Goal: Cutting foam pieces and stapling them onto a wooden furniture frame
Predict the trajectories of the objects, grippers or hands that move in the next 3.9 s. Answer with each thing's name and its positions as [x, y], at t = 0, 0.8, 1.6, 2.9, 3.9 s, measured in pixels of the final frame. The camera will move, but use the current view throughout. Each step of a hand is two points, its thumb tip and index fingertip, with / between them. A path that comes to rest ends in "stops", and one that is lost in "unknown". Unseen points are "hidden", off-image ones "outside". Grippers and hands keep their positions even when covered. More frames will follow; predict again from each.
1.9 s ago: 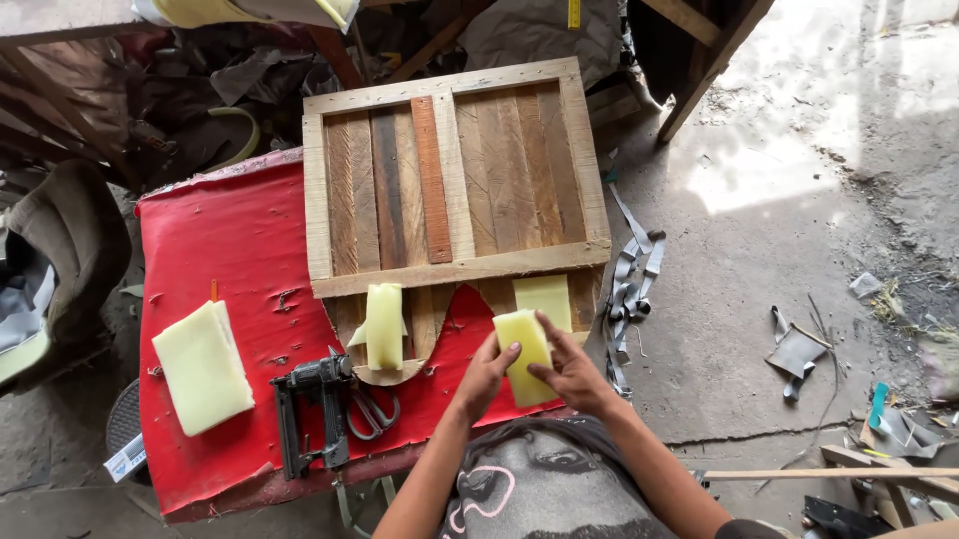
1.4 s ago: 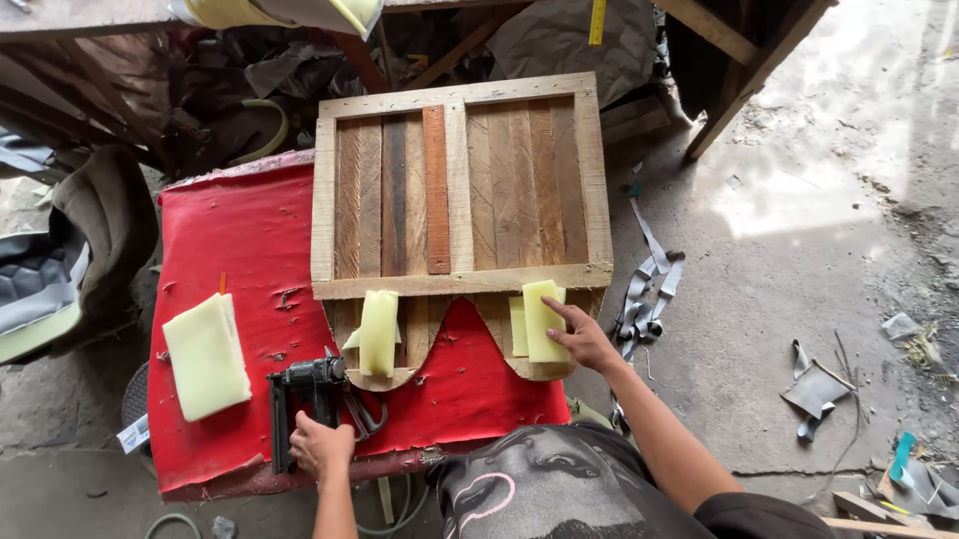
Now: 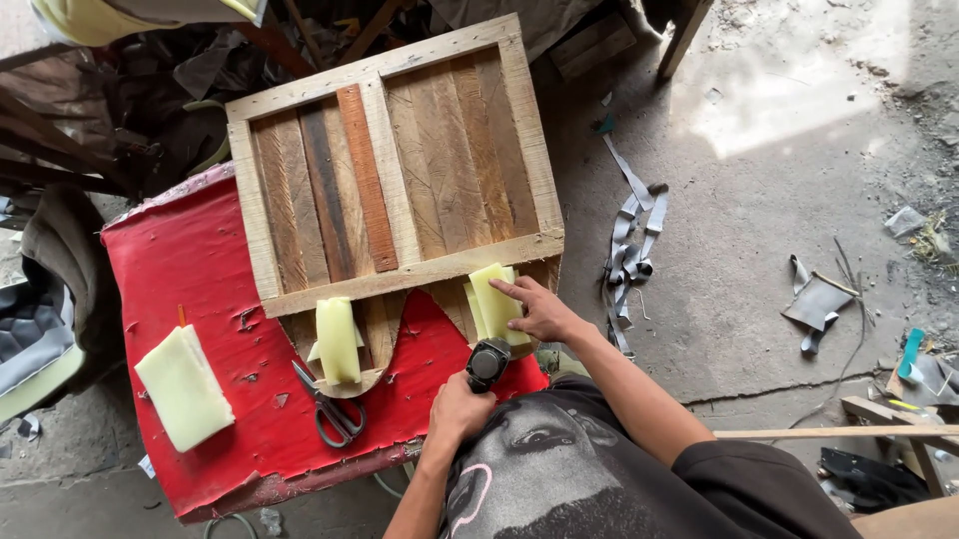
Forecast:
black pneumatic staple gun: [485, 367] [492, 358] [472, 286] [320, 422] [255, 458]
left hand: [484, 403]/[487, 394] [496, 392]/[495, 394] [474, 321]/[475, 326] [355, 448]/[346, 432] [216, 427]/[187, 438]
right hand: [508, 326]/[489, 280] [505, 305]/[494, 274] [506, 301]/[518, 274] [504, 305]/[565, 280] [569, 390]/[604, 396]

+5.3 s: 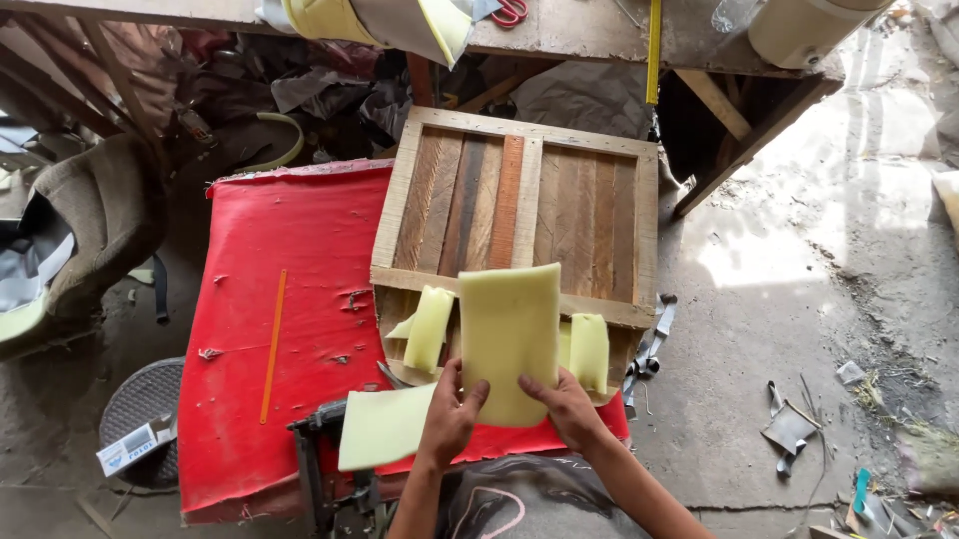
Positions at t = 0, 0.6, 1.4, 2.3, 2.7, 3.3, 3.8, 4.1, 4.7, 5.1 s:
pale yellow foam sheet: [509, 344] [621, 312] [599, 340] [600, 340] [600, 342] [591, 342] stops
pale yellow foam sheet: [385, 425] [454, 497] [307, 342] [335, 380] stops
left hand: [485, 382]/[480, 358] [482, 422]/[455, 399] [235, 385]/[209, 363] [341, 450]/[313, 454] [462, 409]/[452, 394] [561, 380]/[555, 361] [554, 375]/[542, 365] [558, 388]/[545, 376] [475, 387]/[452, 373] [366, 458]/[320, 455]
right hand: [523, 378]/[516, 364] [629, 347]/[626, 323] [602, 363]/[615, 340] [584, 355]/[613, 319] [620, 358]/[641, 332] [597, 380]/[601, 339] [605, 392]/[612, 352] [599, 390]/[610, 350] [594, 391]/[597, 360] [596, 392]/[597, 356]

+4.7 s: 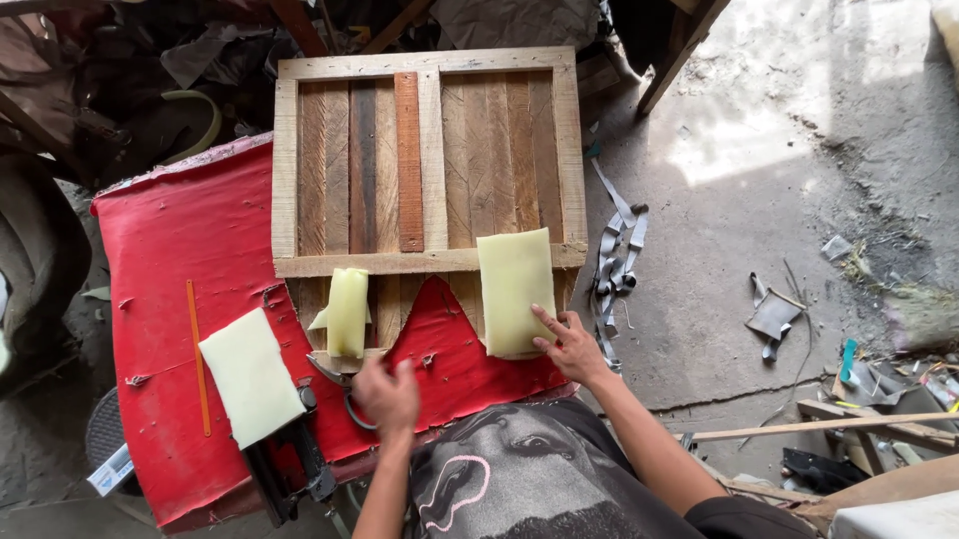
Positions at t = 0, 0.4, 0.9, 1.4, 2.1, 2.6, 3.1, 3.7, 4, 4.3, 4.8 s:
black pneumatic staple gun: [291, 457] [284, 455] [381, 434] [488, 374] [543, 367] [500, 331] [504, 257] [558, 252] [495, 320] [390, 436] [315, 538]
pale yellow foam sheet: [252, 377] [252, 377] [252, 377] [252, 377] [252, 377] [252, 377] [252, 377] [252, 377] [252, 377] [252, 377] [239, 406]
left hand: [409, 362]/[382, 352] [321, 445]/[275, 451] [409, 458]/[396, 459] [491, 411]/[492, 412] [543, 401]/[538, 401] [506, 369]/[510, 366] [499, 291]/[502, 298] [549, 285]/[542, 289] [501, 357]/[498, 354] [406, 472]/[410, 454] outside/[340, 538]
right hand: [533, 341]/[533, 308] [534, 342]/[534, 304] [533, 343]/[532, 304] [534, 348]/[530, 310] [542, 332]/[527, 309] [533, 312]/[530, 276] [534, 310]/[531, 276] [552, 322]/[565, 283] [564, 319]/[580, 293] [487, 321]/[492, 303] [253, 460]/[257, 421]

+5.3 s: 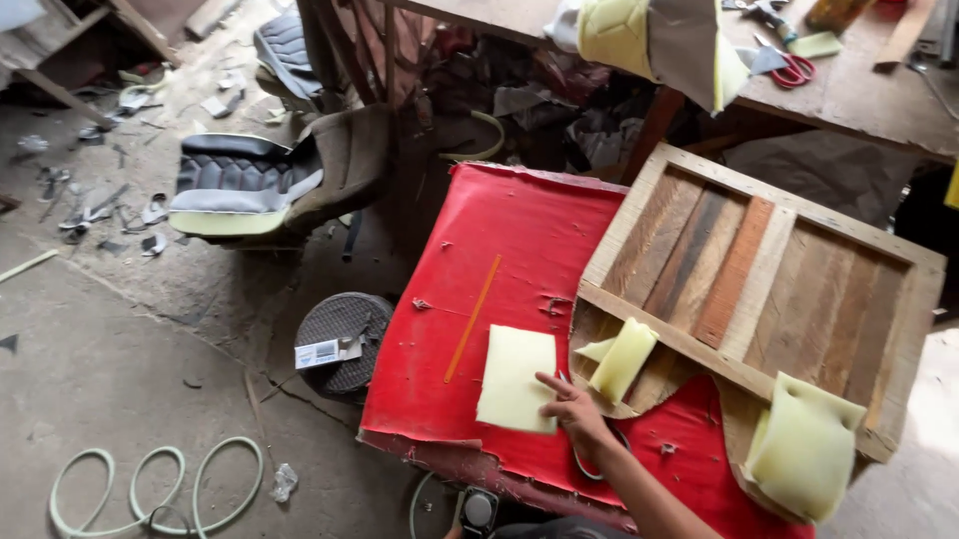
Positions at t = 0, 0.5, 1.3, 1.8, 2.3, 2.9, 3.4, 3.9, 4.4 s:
black pneumatic staple gun: [477, 512] [510, 473] [555, 410] [569, 422] [604, 431] [584, 330] [616, 316] [657, 332] [476, 350]
pale yellow foam sheet: [518, 379] [625, 342] [615, 358] [614, 356] [615, 353] [616, 362] [620, 364] [618, 372] [620, 364]
left hand: [468, 517]/[455, 489] [506, 509]/[502, 488] [556, 439]/[553, 442] [570, 456]/[567, 458] [603, 462]/[599, 462] [586, 355]/[585, 361] [618, 345]/[615, 349] [651, 355]/[642, 358] [506, 381]/[491, 347]
right hand: [540, 417]/[535, 376] [633, 393]/[637, 365] [615, 405]/[623, 382] [622, 403]/[623, 381] [625, 396]/[625, 378] [632, 377]/[643, 357] [632, 380]/[645, 359] [637, 393]/[655, 371] [636, 453]/[642, 439]

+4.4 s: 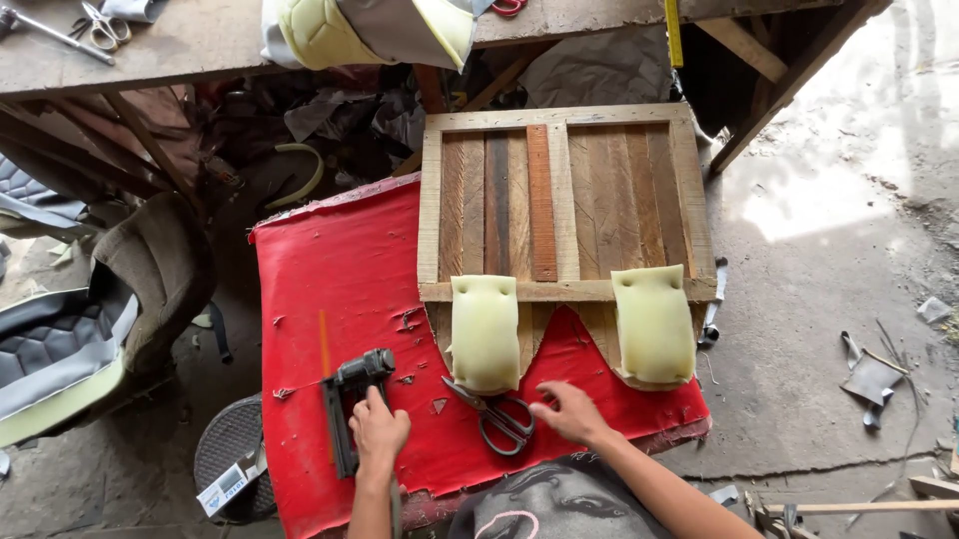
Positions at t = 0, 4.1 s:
left hand: [396, 408]/[369, 384] outside
right hand: [532, 402]/[536, 384] outside

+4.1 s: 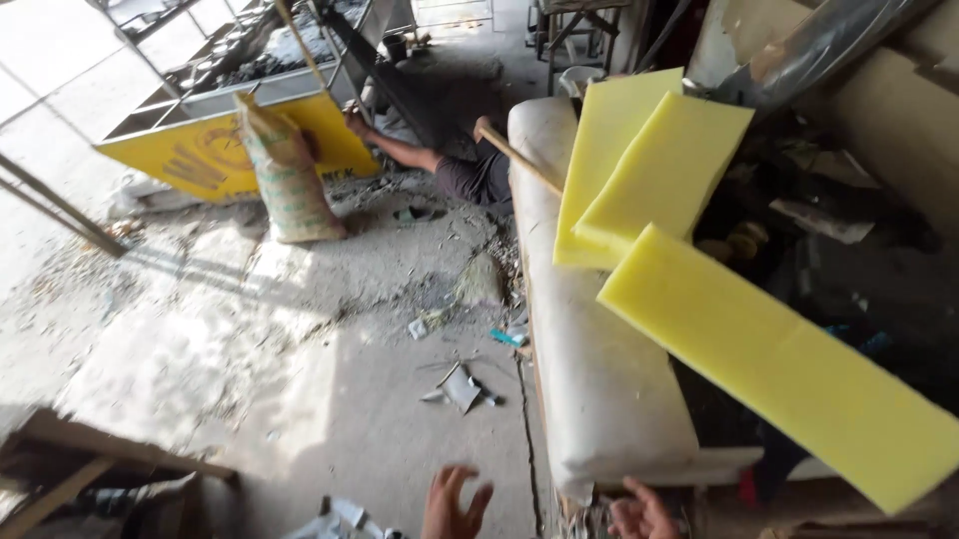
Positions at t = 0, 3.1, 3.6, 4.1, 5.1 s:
long yellow foam slab: [779, 367] hidden outside outside outside
rectangular yellow foam slab: [667, 172] hidden outside outside hidden

